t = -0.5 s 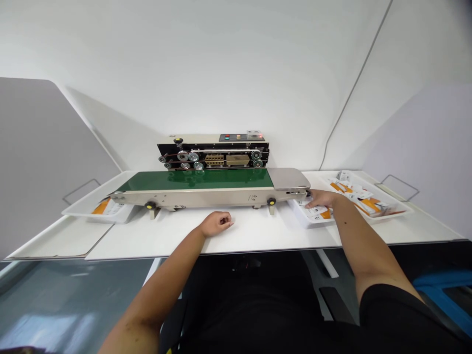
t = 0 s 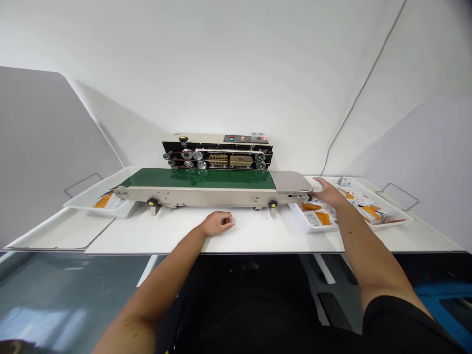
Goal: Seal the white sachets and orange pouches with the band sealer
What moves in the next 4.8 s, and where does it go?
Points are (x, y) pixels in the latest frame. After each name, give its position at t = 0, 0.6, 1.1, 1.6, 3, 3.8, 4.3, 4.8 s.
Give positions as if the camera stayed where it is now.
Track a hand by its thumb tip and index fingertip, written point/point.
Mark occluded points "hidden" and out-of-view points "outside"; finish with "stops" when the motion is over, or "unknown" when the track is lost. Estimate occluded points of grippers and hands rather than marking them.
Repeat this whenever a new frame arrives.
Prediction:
white sachet: hidden hidden hidden hidden (246, 175) (215, 172) (264, 169) (262, 162)
left hand: (233, 224)/(230, 226) (234, 225)/(230, 226) (233, 227)/(241, 213) (230, 231)/(235, 213) (229, 238)/(232, 224) (228, 237)/(231, 227) stops
right hand: (309, 194)/(311, 180) (305, 181)/(326, 165) (238, 236)/(231, 237) (249, 228)/(243, 224) (239, 229)/(234, 220) (220, 176)/(219, 178) (272, 170)/(267, 171) (267, 165)/(265, 167)

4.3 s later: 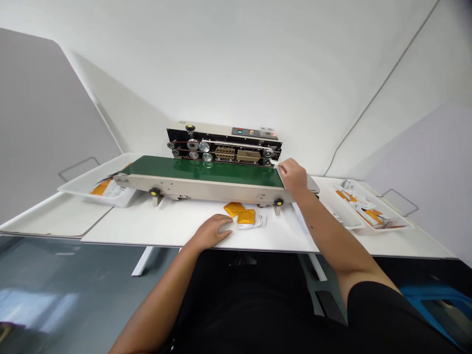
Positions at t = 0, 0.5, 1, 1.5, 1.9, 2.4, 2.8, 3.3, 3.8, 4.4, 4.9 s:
white sachet: (277, 165) (274, 158) (257, 161) (246, 156) (246, 156) (246, 156) (246, 156) (246, 156) (246, 156) hidden hidden
white printed sachet: hidden hidden hidden hidden hidden (236, 223) (236, 221) (241, 220) (235, 230) (273, 164) (279, 157)
orange pouch: (246, 216) (246, 216) (246, 216) (242, 218) (246, 217) (232, 218) (221, 219) (219, 217) (221, 218) (226, 218) (226, 219)
left hand: (232, 231)/(235, 222) (231, 230)/(234, 223) (230, 231)/(234, 224) (230, 230)/(234, 223) (230, 230)/(233, 213) (224, 224)/(226, 222) (221, 219)/(220, 223) (217, 214)/(215, 207) (223, 222)/(223, 221) stops
right hand: (281, 166)/(276, 168) (275, 161)/(273, 164) (258, 173)/(255, 167) (243, 229)/(239, 215) (251, 222)/(244, 215) (237, 221)/(233, 217) (245, 215)/(242, 214) (245, 216)/(244, 212) (238, 223)/(238, 219) (275, 167)/(273, 165) (275, 163)/(275, 158)

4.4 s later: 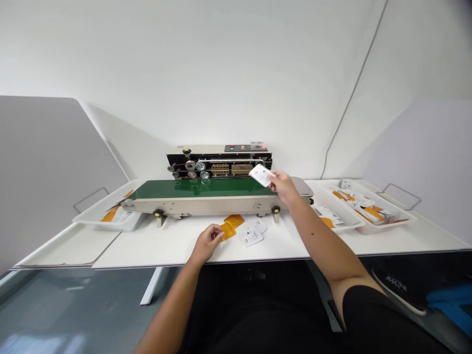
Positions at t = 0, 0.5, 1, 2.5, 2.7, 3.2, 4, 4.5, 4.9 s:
white printed sachet: (262, 175) (269, 168) (254, 174) (199, 176) (199, 176) (199, 176) (199, 176) hidden hidden
orange pouch: (227, 231) (227, 232) (227, 232) (227, 241) (226, 240) (229, 244) (225, 242) (229, 231) (227, 232)
right hand: (267, 177)/(265, 175) (268, 173)/(268, 168) (256, 177)/(255, 174) (234, 234)/(232, 230) (235, 232)/(234, 231) (233, 237)/(229, 232) (233, 238)/(227, 235) (237, 229)/(235, 224) (233, 235)/(231, 228)

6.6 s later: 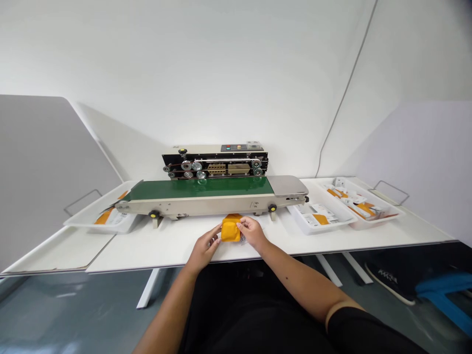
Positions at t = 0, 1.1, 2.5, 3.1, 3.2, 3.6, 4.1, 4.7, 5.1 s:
orange pouch: (231, 230) (221, 231) (259, 173) (244, 182) (241, 181) (222, 182) (264, 169) (235, 170) (235, 170)
left hand: (220, 238)/(223, 223) (222, 241)/(224, 225) (218, 237)/(217, 228) (219, 237)/(220, 235) (220, 238)/(222, 237) (220, 239)/(222, 239) (221, 240)/(224, 240) (221, 239)/(222, 239) (212, 232)/(213, 234)
right hand: (236, 224)/(238, 227) (239, 224)/(240, 227) (265, 177)/(269, 176) (251, 178)/(258, 178) (245, 184)/(254, 181) (225, 180)/(230, 182) (269, 173)/(271, 173) (243, 200)/(240, 197) (222, 237)/(220, 225)

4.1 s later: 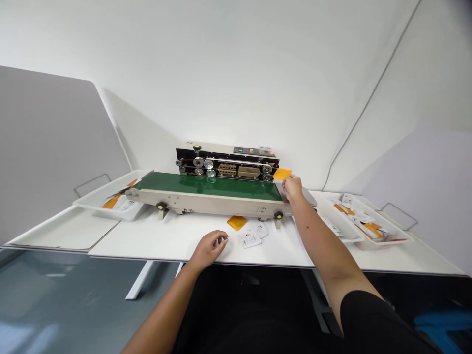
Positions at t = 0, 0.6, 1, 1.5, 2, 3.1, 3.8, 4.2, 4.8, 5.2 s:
orange pouch: (282, 174) (155, 171) stops
orange pouch: (237, 222) (237, 222) (236, 221) (231, 231) (239, 230) (293, 174) (276, 176) (261, 172) stops
white sachet: (249, 238) (249, 238) (249, 238) (249, 238) (249, 238) (249, 238) (249, 238) (249, 238) (242, 236) (229, 238)
left hand: (225, 240)/(228, 240) (225, 239)/(226, 239) (217, 230)/(217, 233) (217, 228)/(216, 227) (224, 232)/(222, 226) (221, 232)/(220, 227) (221, 232)/(220, 230) (222, 233)/(221, 231) (225, 235)/(225, 235) (228, 242)/(229, 232)
right hand: (279, 179)/(281, 179) (251, 202)/(248, 199) (224, 237)/(223, 225) (225, 237)/(224, 227) (229, 231)/(226, 218) (280, 176)/(280, 173) (266, 177)/(269, 172) (261, 191)/(259, 189) (241, 242)/(236, 232) (226, 246)/(223, 232)

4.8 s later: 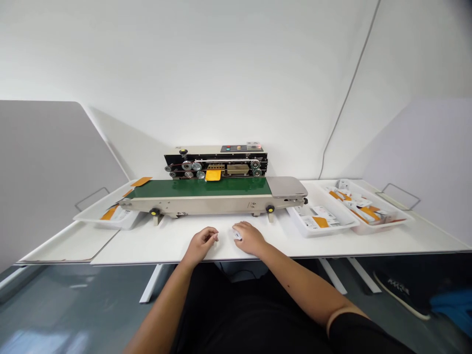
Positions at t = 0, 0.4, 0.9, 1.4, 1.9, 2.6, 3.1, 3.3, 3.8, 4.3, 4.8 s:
white sachet: (237, 234) (221, 238) (222, 244) (221, 243) (256, 169) (247, 173) (225, 174) stops
white sachet: (257, 225) (257, 225) (257, 225) (257, 225) (257, 225) (257, 225) (240, 228) (240, 229) (221, 243) stops
right hand: (236, 240)/(230, 231) (218, 246)/(215, 232) (223, 242)/(220, 238) (227, 236)/(226, 234) (261, 176)/(261, 174) (256, 175)/(256, 170) (240, 234)/(237, 224) (239, 236)/(236, 223) (226, 254)/(217, 237) (230, 243)/(222, 234) (232, 241)/(228, 236)

